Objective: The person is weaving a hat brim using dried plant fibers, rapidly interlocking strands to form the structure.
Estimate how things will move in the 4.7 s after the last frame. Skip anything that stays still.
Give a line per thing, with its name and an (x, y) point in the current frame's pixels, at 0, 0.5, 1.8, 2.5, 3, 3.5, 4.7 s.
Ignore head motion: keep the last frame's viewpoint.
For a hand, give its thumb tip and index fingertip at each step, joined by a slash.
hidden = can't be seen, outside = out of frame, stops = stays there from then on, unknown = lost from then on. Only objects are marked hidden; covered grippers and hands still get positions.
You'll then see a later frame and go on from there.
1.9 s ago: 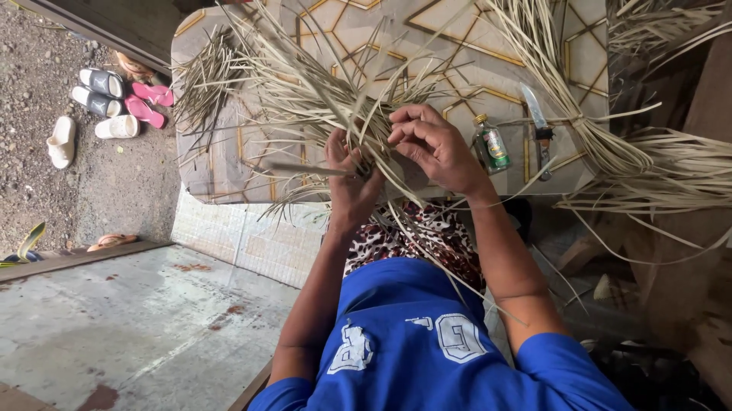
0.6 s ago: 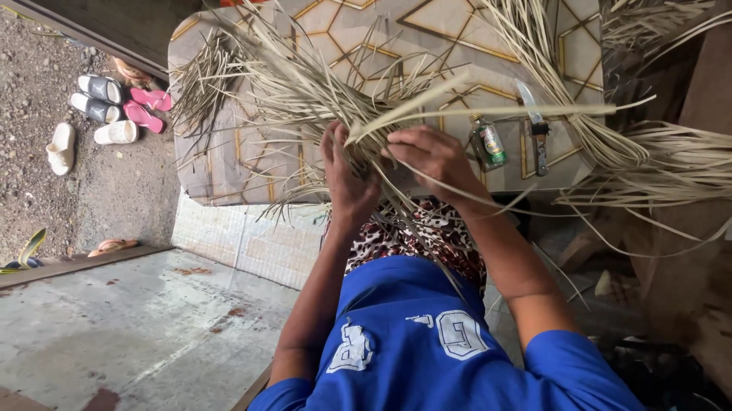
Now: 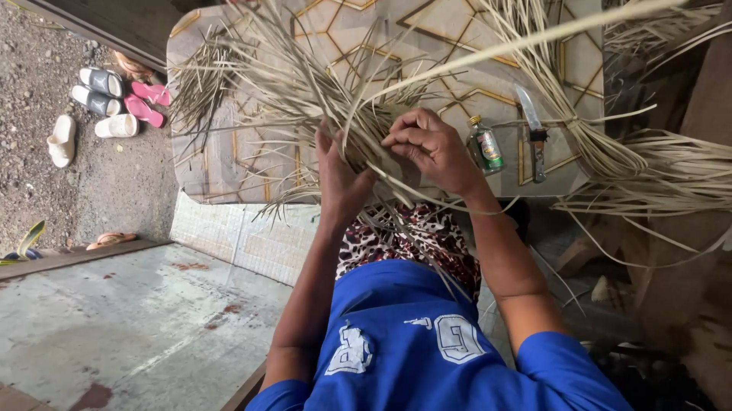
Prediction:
partly woven straw hat with loose fibers: (371, 134) (365, 135) (383, 142) (379, 142) (383, 141) (382, 142) (382, 147)
left hand: (381, 166)/(360, 126) (382, 159)/(368, 147) (388, 167)/(357, 115) (400, 150)/(366, 111) (396, 152)/(384, 153) (400, 148)/(394, 149) (327, 87)/(330, 100)
right hand: (393, 146)/(389, 144) (386, 152)/(381, 142) (409, 154)/(386, 147) (411, 144)/(402, 140) (396, 152)/(399, 123) (410, 120)/(403, 125) (431, 245)/(409, 244)

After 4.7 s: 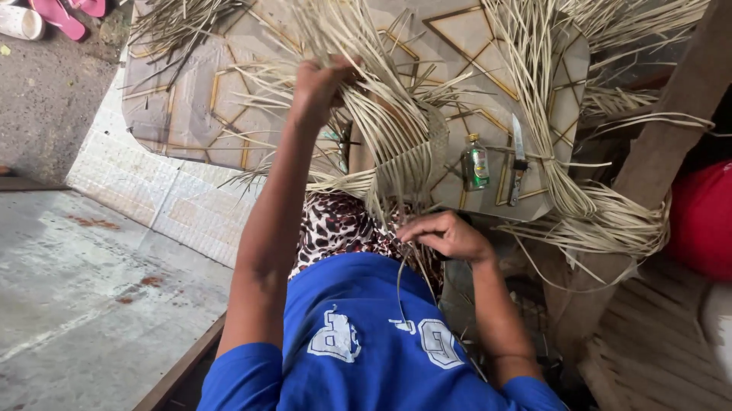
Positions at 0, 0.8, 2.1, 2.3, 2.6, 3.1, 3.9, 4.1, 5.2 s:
partly woven straw hat with loose fibers: (398, 137) (394, 120) (399, 118) (397, 120) (391, 118) (392, 119) (389, 110) (391, 121) (385, 129)
left hand: (353, 57)/(352, 72) (372, 144)/(363, 168) (369, 155)/(360, 147) (366, 148)/(357, 147) (366, 145)/(354, 143) (375, 143)/(356, 141) (379, 147)/(357, 143) (355, 164)/(345, 128) (354, 160)/(345, 172)
right hand: (423, 245)/(403, 240) (367, 162)/(387, 147) (394, 163)/(403, 148) (437, 132)/(436, 125) (413, 126)/(419, 124) (425, 119)/(424, 120) (377, 147)/(381, 154) (295, 211)/(309, 202) (463, 153)/(441, 167)

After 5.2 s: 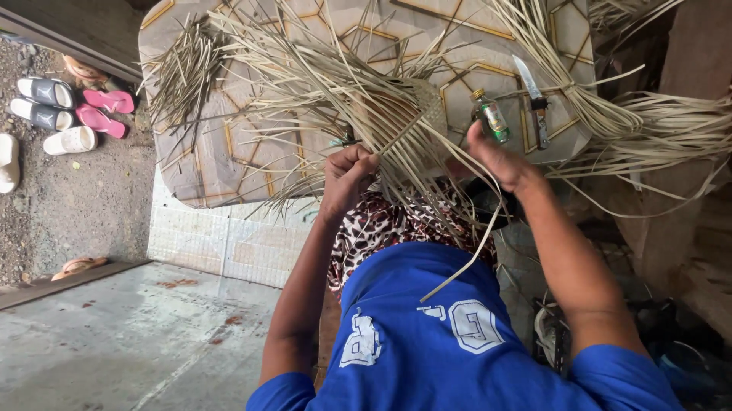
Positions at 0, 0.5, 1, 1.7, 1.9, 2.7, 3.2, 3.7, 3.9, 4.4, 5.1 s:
partly woven straw hat with loose fibers: (395, 120) (400, 116) (399, 121) (390, 132) (381, 128) (394, 121) (374, 118) stops
left hand: (374, 158)/(369, 173) (380, 159)/(371, 172) (379, 160)/(375, 169) (374, 160)/(373, 164) (369, 162)/(363, 143) (384, 154)/(371, 148) (379, 155)/(371, 148) (374, 148)/(356, 135) (382, 148)/(357, 124) (369, 145)/(347, 129) (379, 142)/(354, 129)
right hand: (480, 115)/(464, 136) (399, 159)/(402, 174) (499, 17)/(427, 104) (328, 77)/(362, 15) (358, 82)/(365, 49) (405, 174)/(404, 177) (371, 166)/(355, 121) (383, 158)/(382, 156) (392, 132)/(373, 129) (367, 153)/(367, 135) (390, 140)/(366, 148)

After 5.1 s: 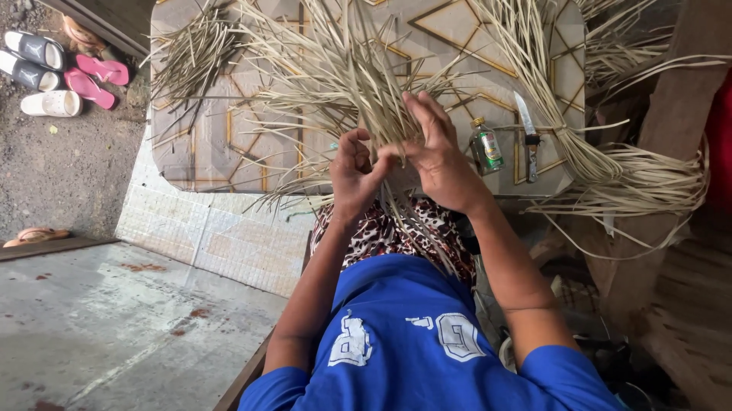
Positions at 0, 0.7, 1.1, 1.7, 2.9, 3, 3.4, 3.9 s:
left hand: (394, 152)/(372, 136) (395, 155)/(387, 121) (389, 154)/(357, 104) (400, 150)/(372, 110) (398, 146)/(397, 137) (396, 149)/(397, 139) (398, 147)/(371, 99) (399, 153)/(402, 132)
right hand: (407, 151)/(384, 155) (401, 155)/(398, 130) (391, 150)/(395, 141) (387, 140)/(391, 131) (414, 132)/(409, 118) (407, 131)/(409, 125) (420, 147)/(413, 141) (409, 142)/(410, 129)

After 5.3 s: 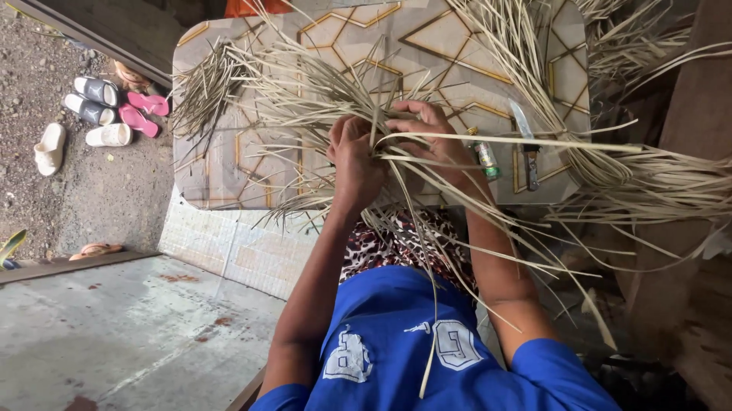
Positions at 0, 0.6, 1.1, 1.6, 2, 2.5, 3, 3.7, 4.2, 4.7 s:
partly woven straw hat with loose fibers: (387, 139) (385, 144) (392, 139) (390, 141) (389, 143) (389, 140) (380, 146) (381, 148) (375, 143) (371, 150)
left hand: (389, 162)/(387, 145) (389, 164)/(386, 142) (386, 158)/(384, 131) (399, 155)/(406, 136) (396, 144)/(399, 127) (375, 114)/(376, 106) (297, 111)/(308, 137) (376, 176)/(362, 187) (375, 170)/(359, 188) (341, 161)/(350, 187)
right hand: (393, 144)/(385, 126) (388, 139)/(387, 135) (399, 154)/(405, 149) (408, 130)/(410, 123) (418, 119)/(419, 121) (472, 153)/(427, 168) (454, 204)/(449, 208) (408, 142)/(413, 139) (403, 136)/(403, 137) (280, 249)/(288, 243)

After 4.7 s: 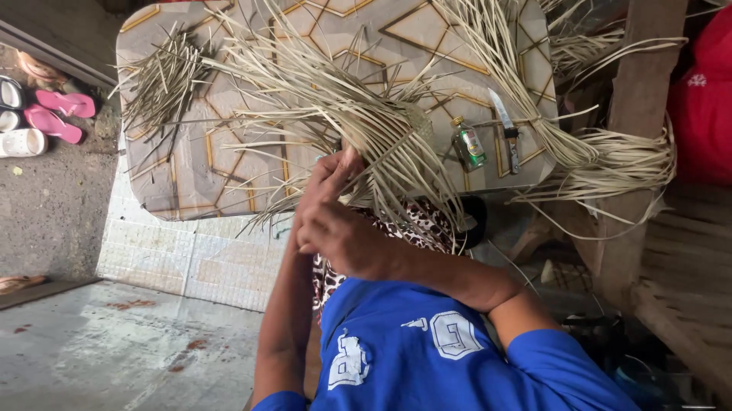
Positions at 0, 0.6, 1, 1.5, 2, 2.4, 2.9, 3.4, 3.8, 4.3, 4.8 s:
partly woven straw hat with loose fibers: (387, 137) (387, 132) (389, 134) (379, 137) (386, 139) (380, 142) (370, 139) (372, 138) (381, 132) (373, 131) (372, 133)
left hand: (352, 151)/(358, 178) (372, 165)/(366, 170) (367, 164)/(361, 171) (374, 164)/(365, 169) (369, 170)/(362, 176) (373, 168)/(366, 175) (362, 165)/(362, 156) (366, 165)/(363, 158) (373, 155)/(354, 141) (378, 160)/(380, 144) (364, 157)/(341, 119)
right hand: (298, 248)/(305, 241) (332, 258)/(318, 257) (460, 129)/(429, 165) (385, 135)/(387, 154) (420, 123)/(414, 103) (341, 124)/(361, 62) (367, 151)/(365, 137) (371, 160)/(373, 156) (392, 196)/(397, 205) (380, 154)/(374, 132) (364, 158)/(371, 147)

